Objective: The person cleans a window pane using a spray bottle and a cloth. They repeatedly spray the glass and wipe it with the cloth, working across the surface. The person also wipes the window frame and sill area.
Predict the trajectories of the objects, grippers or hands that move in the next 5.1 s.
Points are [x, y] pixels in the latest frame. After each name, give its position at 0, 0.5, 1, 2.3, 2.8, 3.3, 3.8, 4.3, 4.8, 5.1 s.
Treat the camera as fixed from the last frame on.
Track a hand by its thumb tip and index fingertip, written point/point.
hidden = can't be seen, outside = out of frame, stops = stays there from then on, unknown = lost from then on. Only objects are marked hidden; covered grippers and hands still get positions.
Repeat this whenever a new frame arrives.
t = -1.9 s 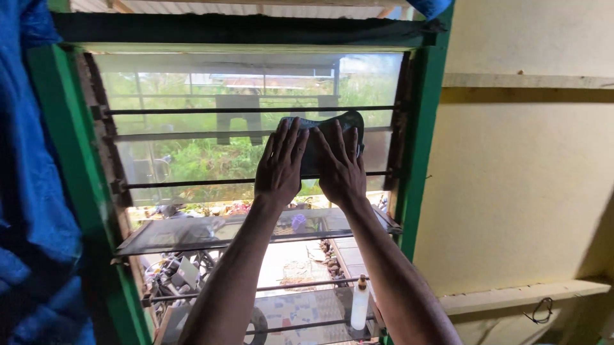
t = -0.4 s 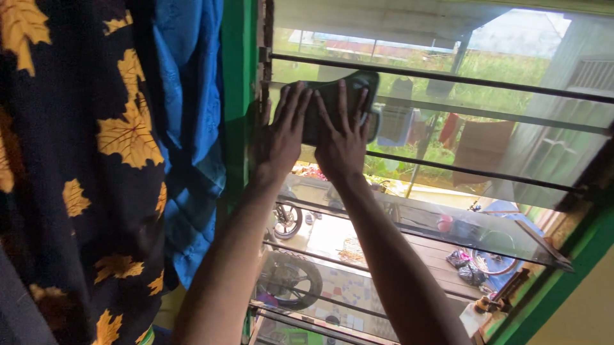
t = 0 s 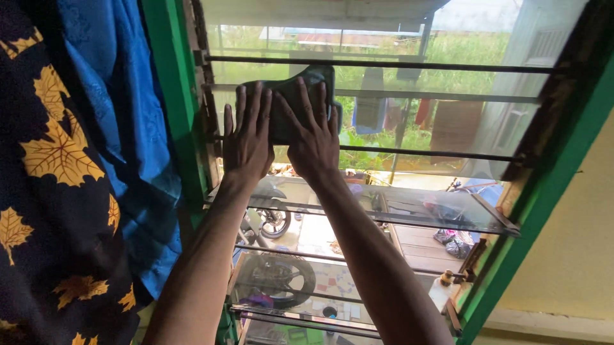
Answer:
grey-green cloth: [288, 107] [375, 111] [447, 116] [352, 110] [296, 106] [342, 107] [450, 118] [472, 121] [422, 117] [370, 112]
left hand: [264, 133]/[271, 90] [344, 129]/[364, 91] [410, 132]/[441, 96] [308, 128]/[329, 91] [261, 128]/[272, 90] [314, 135]/[326, 92] [415, 141]/[444, 101] [434, 135]/[469, 102] [378, 126]/[405, 93] [327, 127]/[350, 92]
right hand: [300, 140]/[275, 94] [383, 146]/[368, 97] [445, 150]/[444, 102] [341, 130]/[337, 91] [296, 134]/[280, 93] [351, 133]/[334, 96] [456, 154]/[448, 105] [475, 154]/[473, 108] [416, 142]/[409, 107] [362, 132]/[361, 100]

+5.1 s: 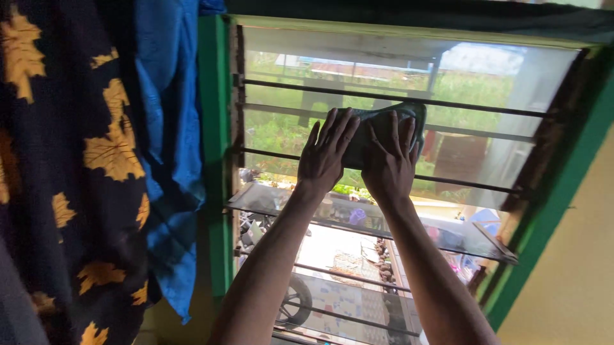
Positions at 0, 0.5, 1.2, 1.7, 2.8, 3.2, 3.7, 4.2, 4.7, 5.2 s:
grey-green cloth: [376, 137] [311, 131] [379, 137] [454, 151] [381, 143] [354, 138] [429, 141] [488, 154] [443, 147] [377, 142]
left hand: [335, 147]/[359, 118] [277, 147]/[291, 114] [348, 153]/[367, 120] [418, 166]/[449, 135] [348, 160]/[372, 127] [324, 155]/[343, 122] [394, 155]/[421, 125] [454, 167]/[492, 136] [407, 159]/[438, 131] [342, 152]/[366, 125]
right hand: [367, 154]/[368, 125] [307, 147]/[302, 125] [384, 153]/[379, 124] [457, 177]/[456, 137] [379, 173]/[378, 129] [356, 163]/[354, 123] [427, 169]/[434, 124] [478, 191]/[497, 141] [438, 183]/[449, 131] [368, 161]/[375, 124]

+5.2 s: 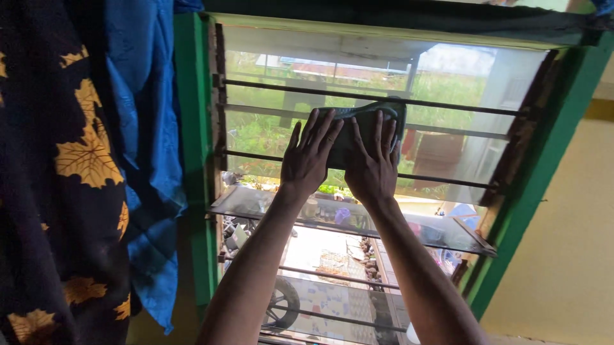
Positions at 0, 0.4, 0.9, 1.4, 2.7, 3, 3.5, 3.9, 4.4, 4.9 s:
grey-green cloth: [355, 136] [321, 131] [342, 137] [410, 147] [375, 143] [359, 142] [355, 149] [429, 151] [497, 222] [432, 231]
left hand: [321, 147]/[343, 119] [287, 146]/[302, 116] [315, 157]/[329, 122] [378, 166]/[402, 132] [340, 157]/[361, 127] [327, 160]/[345, 127] [334, 153]/[340, 137] [396, 159]/[407, 140] [491, 211]/[484, 183] [418, 224]/[409, 199]
right hand: [347, 156]/[353, 118] [311, 150]/[310, 118] [345, 158]/[339, 123] [408, 177]/[411, 133] [375, 164]/[371, 130] [369, 157]/[351, 133] [379, 164]/[374, 145] [451, 167]/[454, 148] [543, 237]/[534, 224] [446, 243]/[463, 213]

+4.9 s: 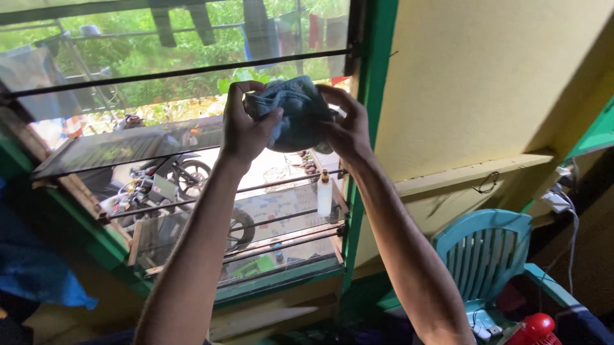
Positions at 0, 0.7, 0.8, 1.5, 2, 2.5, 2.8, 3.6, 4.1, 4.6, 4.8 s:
grey-green cloth: [291, 114] [283, 128] [288, 126] [286, 131] stops
small spray bottle with gold nozzle: [324, 196] [324, 196] [324, 196] [323, 198] [323, 201] [354, 179] [362, 151] [374, 124] [402, 89] [403, 66] [406, 52]
left hand: [280, 111]/[262, 87] [273, 116]/[269, 114] [280, 119]/[275, 109] [311, 195]/[312, 180] [320, 211]/[317, 198] [345, 183]/[344, 172] [362, 143]/[353, 131] [388, 89]/[376, 60] [388, 65]/[391, 61] [377, 49]/[372, 6] [382, 40]/outside
right hand: [306, 122]/[315, 85] [300, 113]/[301, 106] [312, 114]/[317, 100] [319, 203]/[335, 187] [315, 207]/[327, 191] [344, 189]/[353, 174] [358, 157]/[364, 132] [384, 106]/[394, 55] [388, 67]/[433, 20] [392, 50]/outside [393, 37]/outside

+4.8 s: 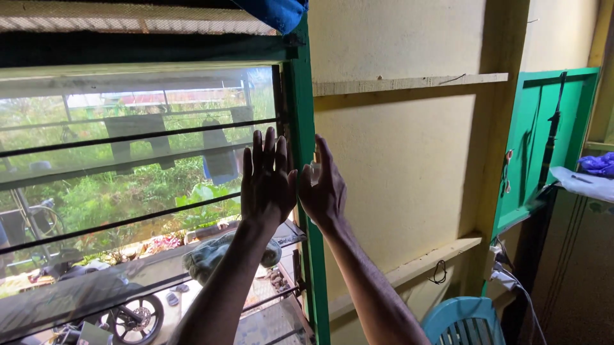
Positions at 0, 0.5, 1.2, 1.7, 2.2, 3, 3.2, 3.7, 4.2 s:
small spray bottle with gold nozzle: [318, 179] [315, 178] [316, 226] [318, 168] [322, 135] [325, 235] [327, 244] [232, 236] [94, 267]
left hand: [298, 172]/[283, 139] [293, 172]/[277, 137] [299, 215]/[286, 180] [292, 157]/[277, 119] [286, 136]/[270, 96] [307, 221]/[297, 186] [303, 225]/[292, 191] [225, 233]/[223, 220] [123, 276]/[104, 264]
right hand: [306, 169]/[319, 136] [310, 168]/[321, 134] [309, 217]/[313, 187] [312, 155]/[321, 119] [316, 130]/[322, 86] [316, 224]/[319, 191] [322, 228]/[323, 201] [227, 215]/[235, 197] [76, 264]/[104, 221]

